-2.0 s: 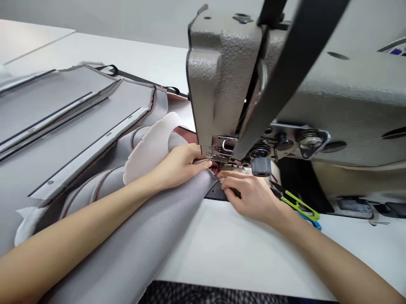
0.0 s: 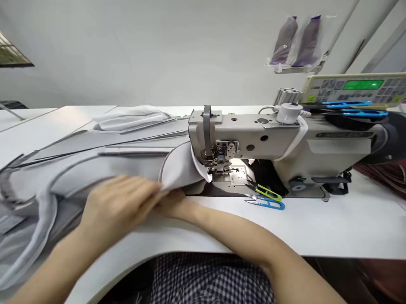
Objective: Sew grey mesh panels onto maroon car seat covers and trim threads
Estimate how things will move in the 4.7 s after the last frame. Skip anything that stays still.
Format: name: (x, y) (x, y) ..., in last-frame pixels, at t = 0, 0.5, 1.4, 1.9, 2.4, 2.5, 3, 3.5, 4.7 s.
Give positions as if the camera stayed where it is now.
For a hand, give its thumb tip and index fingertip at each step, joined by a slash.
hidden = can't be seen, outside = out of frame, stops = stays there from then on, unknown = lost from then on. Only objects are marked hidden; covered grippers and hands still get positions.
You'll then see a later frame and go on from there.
maroon and grey car seat cover: (89, 169) (100, 190) (136, 166) (139, 164) (140, 171) (143, 170) (144, 169) (145, 167) (99, 172)
left hand: (161, 187)/(158, 187) (177, 231)/(175, 225) (197, 185)/(204, 181) (192, 182)/(198, 186) (200, 186)/(206, 189) (202, 186)/(207, 190) (203, 182)/(204, 187) (207, 181)/(203, 189) (184, 133)/(178, 140)
right hand: (152, 209)/(157, 198) (199, 204)/(207, 203) (205, 203)/(199, 201) (206, 199)/(203, 200) (210, 195)/(205, 196) (210, 195)/(206, 197) (210, 189)/(206, 192) (211, 190)/(216, 196) (188, 233)/(184, 224)

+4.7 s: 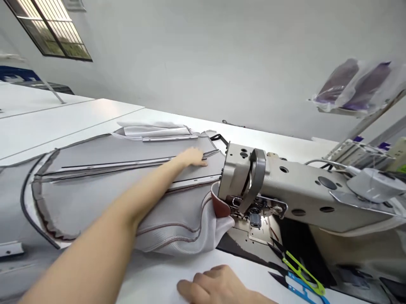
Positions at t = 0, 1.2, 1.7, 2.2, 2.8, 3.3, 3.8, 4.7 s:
maroon and grey car seat cover: (108, 186) hidden hidden outside (119, 223) (145, 209) (148, 219) (151, 223)

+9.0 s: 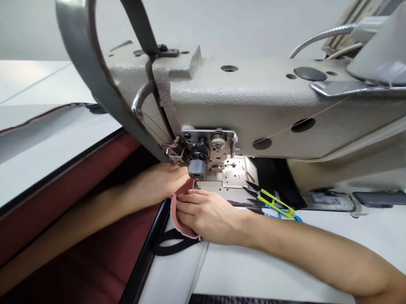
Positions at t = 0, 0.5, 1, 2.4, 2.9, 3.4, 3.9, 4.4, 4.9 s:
maroon and grey car seat cover: (82, 194) (82, 202) (72, 215) (11, 232) (43, 226) (53, 196) (70, 200) (68, 202) (70, 209)
left hand: (184, 178)/(184, 185) (188, 187)/(194, 188) (190, 186)/(194, 184) (155, 173)/(157, 173) (172, 173)/(184, 169) (176, 168)/(184, 170) (174, 190)/(188, 183) (184, 191)/(190, 186) (187, 182)/(193, 181)
right hand: (183, 222)/(177, 215) (180, 223)/(184, 218) (186, 211)/(190, 211) (213, 232)/(192, 229) (208, 228)/(195, 249) (202, 234)/(196, 247) (207, 226)/(199, 243) (207, 226)/(201, 239) (206, 225)/(198, 236)

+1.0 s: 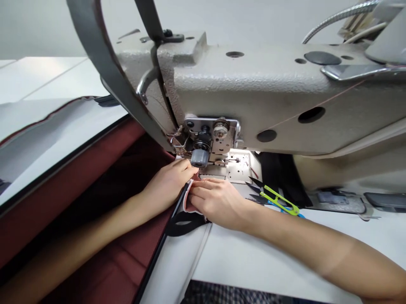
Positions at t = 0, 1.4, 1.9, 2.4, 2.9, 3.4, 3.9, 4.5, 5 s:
maroon and grey car seat cover: (82, 198) (29, 209) (57, 206) (65, 180) (81, 185) (79, 187) (81, 193) (89, 160) (97, 155)
left hand: (193, 178)/(197, 177) (158, 164)/(161, 164) (175, 165)/(187, 162) (179, 161)/(187, 163) (177, 181)/(191, 176) (186, 183)/(193, 178) (190, 174)/(196, 174) (190, 180)/(197, 180) (189, 174)/(197, 174)
right hand: (187, 202)/(192, 203) (213, 223)/(193, 219) (208, 220)/(195, 238) (202, 224)/(196, 236) (207, 217)/(200, 233) (207, 217)/(201, 229) (207, 216)/(198, 226) (174, 223)/(166, 218) (183, 215)/(170, 210)

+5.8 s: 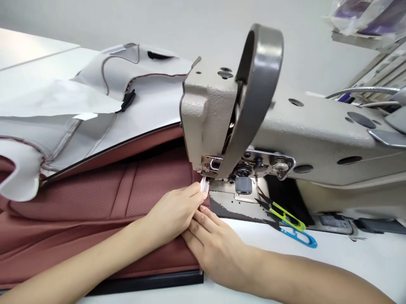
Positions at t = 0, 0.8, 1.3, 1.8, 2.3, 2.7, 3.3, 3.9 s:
maroon and grey car seat cover: (108, 165) (115, 151) (116, 150) (115, 147) (114, 144) (113, 141) (122, 134) (121, 134)
left hand: (196, 201)/(200, 206) (191, 184)/(203, 185) (190, 191)/(200, 199) (198, 186)/(204, 193) (190, 187)/(203, 191) (195, 198)/(198, 200) (190, 184)/(198, 190) (203, 188)/(203, 198)
right hand: (190, 246)/(178, 222) (187, 239)/(179, 210) (186, 228)/(180, 206) (190, 215)/(184, 202) (157, 299)/(152, 229) (136, 282)/(150, 221) (142, 250)/(156, 209) (144, 249)/(154, 207)

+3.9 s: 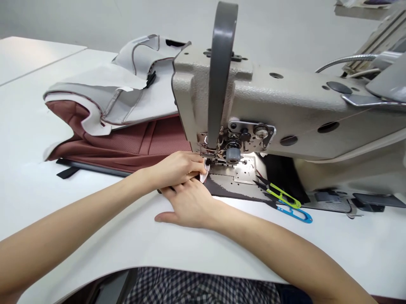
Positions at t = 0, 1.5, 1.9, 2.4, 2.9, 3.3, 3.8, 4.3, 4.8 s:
maroon and grey car seat cover: (127, 122) (125, 118) (127, 117) (127, 117) (82, 147) (34, 178) outside hidden hidden
left hand: (202, 170)/(203, 180) (196, 167)/(203, 168) (195, 163)/(204, 164) (182, 140)/(187, 137) unknown
right hand: (153, 220)/(160, 188) (211, 175)/(207, 170) (210, 176)/(206, 171) (212, 177)/(205, 173) (215, 181)/(205, 179) (208, 188)/(197, 188) (187, 211)/(179, 212) unknown

